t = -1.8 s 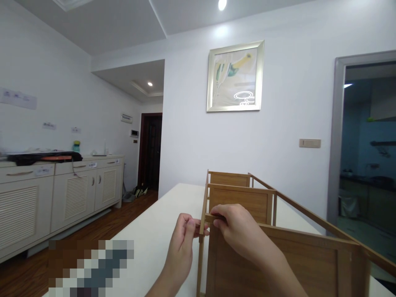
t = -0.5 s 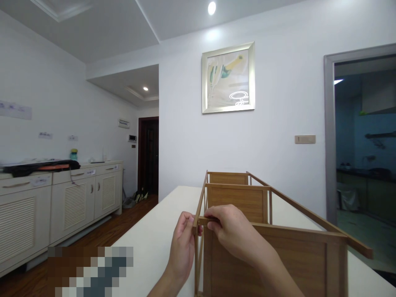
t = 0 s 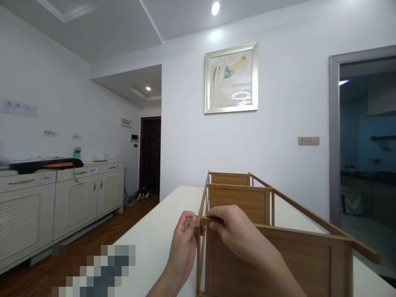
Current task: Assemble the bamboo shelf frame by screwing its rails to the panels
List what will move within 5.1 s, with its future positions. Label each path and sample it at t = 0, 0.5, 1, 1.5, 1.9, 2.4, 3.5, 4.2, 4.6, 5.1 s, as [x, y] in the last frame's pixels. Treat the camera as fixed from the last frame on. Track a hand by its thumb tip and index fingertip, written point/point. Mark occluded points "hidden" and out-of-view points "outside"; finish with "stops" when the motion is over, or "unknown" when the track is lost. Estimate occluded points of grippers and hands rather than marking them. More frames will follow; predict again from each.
left hand: [196, 216]/[197, 221] [195, 215]/[196, 218] [194, 215]/[195, 220] [194, 215]/[195, 219] [192, 217]/[195, 221] [193, 217]/[195, 221] [197, 220]/[197, 216] [195, 221]/[193, 213] [195, 218]/[196, 216] [195, 217]/[199, 216]

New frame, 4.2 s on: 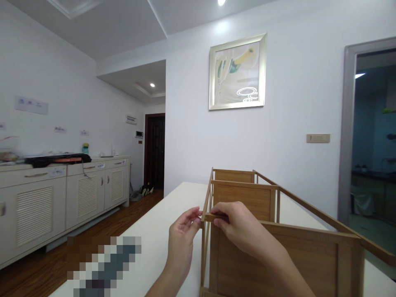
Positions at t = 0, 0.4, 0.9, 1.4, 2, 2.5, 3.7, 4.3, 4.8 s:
bamboo shelf frame: [271, 233] [271, 232] [271, 231] [272, 233] [271, 233] [272, 233] [271, 234] [268, 229] [268, 225]
brass screw: [200, 217] [201, 216] [201, 215] [202, 215] [202, 216] hidden [203, 216] [206, 212] [208, 210]
left hand: [200, 216]/[198, 208] [200, 213]/[201, 210] [200, 212]/[203, 211] [202, 214]/[204, 210] [203, 211]/[204, 212] [201, 211]/[205, 214] [202, 212]/[200, 207] [206, 207]/[208, 210] [207, 205]/[208, 205]
right hand: [218, 218]/[211, 221] [219, 218]/[212, 221] [218, 218]/[212, 220] [219, 219]/[211, 219] [220, 218]/[213, 220] [221, 218]/[215, 220] [220, 218]/[216, 221] [221, 212]/[218, 217] [222, 211]/[218, 213]

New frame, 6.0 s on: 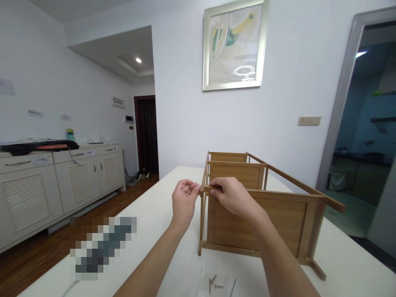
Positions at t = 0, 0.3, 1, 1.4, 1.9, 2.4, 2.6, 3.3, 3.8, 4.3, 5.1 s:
bamboo shelf frame: [252, 200] [254, 200] [254, 201] [251, 200] [250, 200] [242, 201] [238, 201] [227, 201] [235, 202] [231, 198] [225, 199]
brass screw: [219, 286] [219, 286] [219, 286] [219, 286] [216, 284] [212, 282] hidden hidden hidden hidden [312, 215]
left hand: [201, 184]/[192, 184] [201, 187]/[191, 185] [201, 186]/[200, 189] [199, 193]/[200, 194] [219, 237]/[213, 225] [209, 236]/[208, 225] [203, 230]/[205, 221] [195, 223]/[197, 219] [203, 225]/[197, 217] [288, 200]/[295, 196] [292, 207]/[299, 210]
right hand: [214, 189]/[210, 191] [214, 190]/[210, 191] [215, 190]/[210, 191] [215, 189]/[210, 190] [218, 270]/[209, 274] [220, 287]/[212, 287] [221, 283]/[214, 288] [238, 263]/[227, 256] [257, 255]/[247, 251] [305, 238]/[297, 231] [320, 208]/[312, 204]

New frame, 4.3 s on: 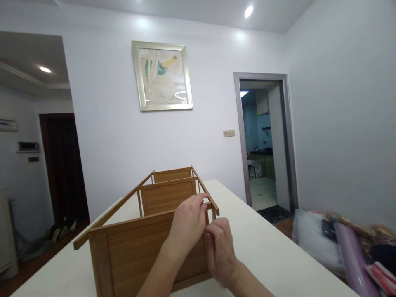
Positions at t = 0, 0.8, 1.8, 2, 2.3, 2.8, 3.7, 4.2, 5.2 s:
left hand: [203, 204]/[208, 198] [205, 210]/[212, 209] [205, 210]/[212, 206] [206, 210]/[212, 206] [206, 210]/[212, 207] [205, 211]/[212, 207] [206, 212]/[212, 209] stops
right hand: [213, 233]/[205, 231] [220, 203]/[220, 201] [217, 206]/[213, 202] [217, 206]/[213, 203] [218, 205]/[213, 204] [219, 207]/[214, 209] [219, 204]/[217, 213] [219, 199]/[220, 217] [216, 200]/[219, 216]

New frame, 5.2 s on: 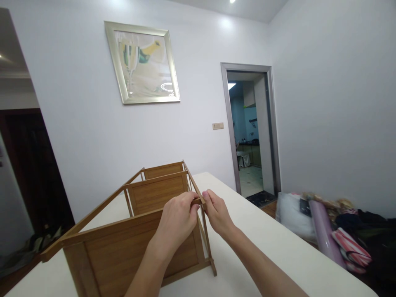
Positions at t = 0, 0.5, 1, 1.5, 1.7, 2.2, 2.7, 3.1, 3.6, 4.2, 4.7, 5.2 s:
left hand: [194, 203]/[201, 202] [194, 203]/[200, 203] [194, 204]/[200, 203] [194, 204]/[201, 197] [194, 204]/[200, 193] [194, 204]/[202, 197] [193, 204]/[201, 196] [193, 204]/[202, 197] [194, 204]/[201, 200] [195, 203]/[201, 201] [195, 204]/[202, 201] [200, 202]/[205, 198]

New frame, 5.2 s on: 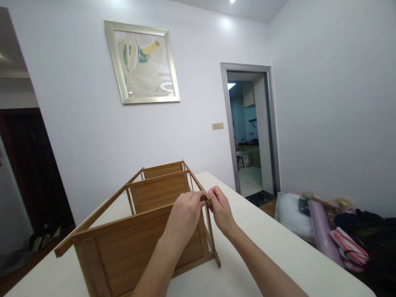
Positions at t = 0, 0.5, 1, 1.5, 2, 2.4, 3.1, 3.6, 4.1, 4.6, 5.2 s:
bamboo shelf frame: [147, 219] [161, 216] [160, 217] [163, 215] [179, 203] [171, 208] [171, 208] [172, 208] [171, 206] [164, 211] [166, 209]
left hand: [200, 201]/[206, 197] [157, 252]/[164, 248] [96, 295]/[91, 279] [127, 282]/[120, 277] [140, 275]/[136, 269] [137, 279]/[137, 267] [131, 272]/[134, 266] [133, 277]/[134, 267] [145, 274]/[138, 266] [132, 276]/[130, 266] outside
right hand: [209, 190]/[210, 198] [212, 202]/[211, 211] [199, 229]/[207, 228] unknown

